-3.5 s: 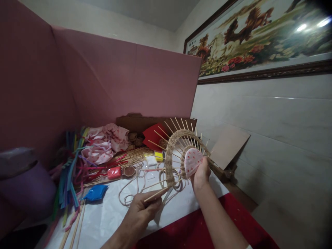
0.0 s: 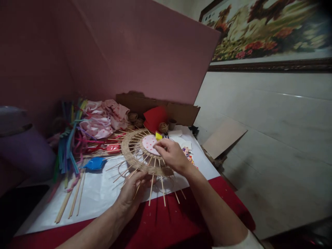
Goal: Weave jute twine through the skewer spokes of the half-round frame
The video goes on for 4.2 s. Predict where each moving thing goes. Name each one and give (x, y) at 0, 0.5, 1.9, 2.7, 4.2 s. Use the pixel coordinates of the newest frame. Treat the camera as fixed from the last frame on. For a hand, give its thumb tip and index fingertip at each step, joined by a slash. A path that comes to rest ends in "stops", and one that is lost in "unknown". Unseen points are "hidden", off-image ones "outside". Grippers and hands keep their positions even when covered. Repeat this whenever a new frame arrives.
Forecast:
left hand: (148, 170)/(150, 167) (150, 169)/(152, 166) (148, 175)/(147, 172) (149, 173)/(150, 166) (152, 178)/(151, 169)
right hand: (157, 146)/(154, 149) (162, 177)/(154, 173) (156, 182)/(146, 178) (163, 175)/(154, 172) (162, 183)/(154, 180)

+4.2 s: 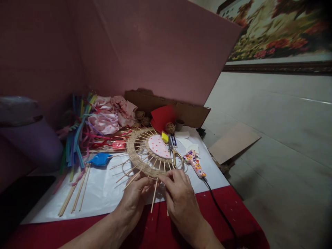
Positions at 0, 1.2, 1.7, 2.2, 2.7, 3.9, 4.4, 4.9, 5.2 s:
right hand: (167, 187)/(159, 183) (155, 178)/(155, 181) (157, 176)/(156, 180) (158, 174)/(156, 178) (161, 172)/(159, 175) (164, 171)/(161, 174) (196, 165)/(199, 158) (192, 169)/(196, 160) (196, 168)/(197, 160)

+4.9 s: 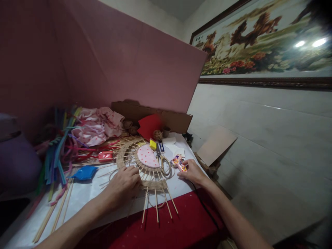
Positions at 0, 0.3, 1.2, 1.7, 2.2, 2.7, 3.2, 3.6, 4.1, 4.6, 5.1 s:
loose jute twine strand: (112, 176) (112, 176) (112, 177) (112, 178) (112, 178) (121, 192) stops
floral hot glue gun: (179, 163) (180, 162) (193, 151) (217, 144) (174, 173) (165, 178) (163, 173) (161, 172) (158, 170) stops
left hand: (137, 180)/(138, 185) (137, 181)/(137, 187) (137, 182)/(137, 188) (136, 182)/(137, 188) (140, 180)/(141, 185) (145, 172)/(144, 177) (148, 171)/(148, 176) (147, 171)/(148, 175) (145, 170)/(147, 175) (145, 168)/(147, 174) (147, 168)/(149, 174)
right hand: (179, 173)/(183, 164) (182, 172)/(183, 164) (192, 158)/(197, 151) (211, 150)/(222, 147) (176, 187)/(181, 189) (166, 187)/(177, 196) (165, 181)/(167, 192) (163, 179)/(167, 189) (160, 178)/(165, 188) (159, 179)/(170, 186) (161, 179)/(172, 187)

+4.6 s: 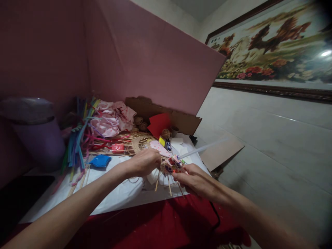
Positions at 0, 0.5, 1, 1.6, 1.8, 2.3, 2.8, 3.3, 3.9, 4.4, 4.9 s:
floral hot glue gun: (173, 166) (175, 166) (175, 167) (175, 167) (175, 167) (175, 168) (178, 164) (193, 152) (193, 161) (196, 165) (196, 165)
right hand: (173, 174)/(184, 182) (175, 174)/(185, 183) (176, 175)/(186, 182) (176, 175)/(188, 181) (176, 175)/(187, 182) (176, 175)/(188, 181) (177, 171)/(191, 181) (192, 156)/(187, 165) (199, 164)/(192, 159) (181, 181)/(174, 175) (166, 179)/(165, 174)

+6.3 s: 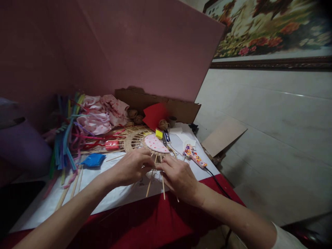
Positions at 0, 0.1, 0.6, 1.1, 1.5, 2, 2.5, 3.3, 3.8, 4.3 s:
left hand: (152, 167)/(155, 170) (152, 167)/(155, 171) (150, 166)/(156, 171) (143, 168)/(156, 175) stops
right hand: (161, 172)/(158, 170) (161, 172)/(158, 170) (160, 173)/(157, 171) (162, 174)/(157, 169) (161, 173)/(157, 170) (161, 172)/(157, 169) (164, 168)/(157, 164) (162, 172)/(152, 163) (160, 174)/(152, 168) (157, 175)/(152, 169)

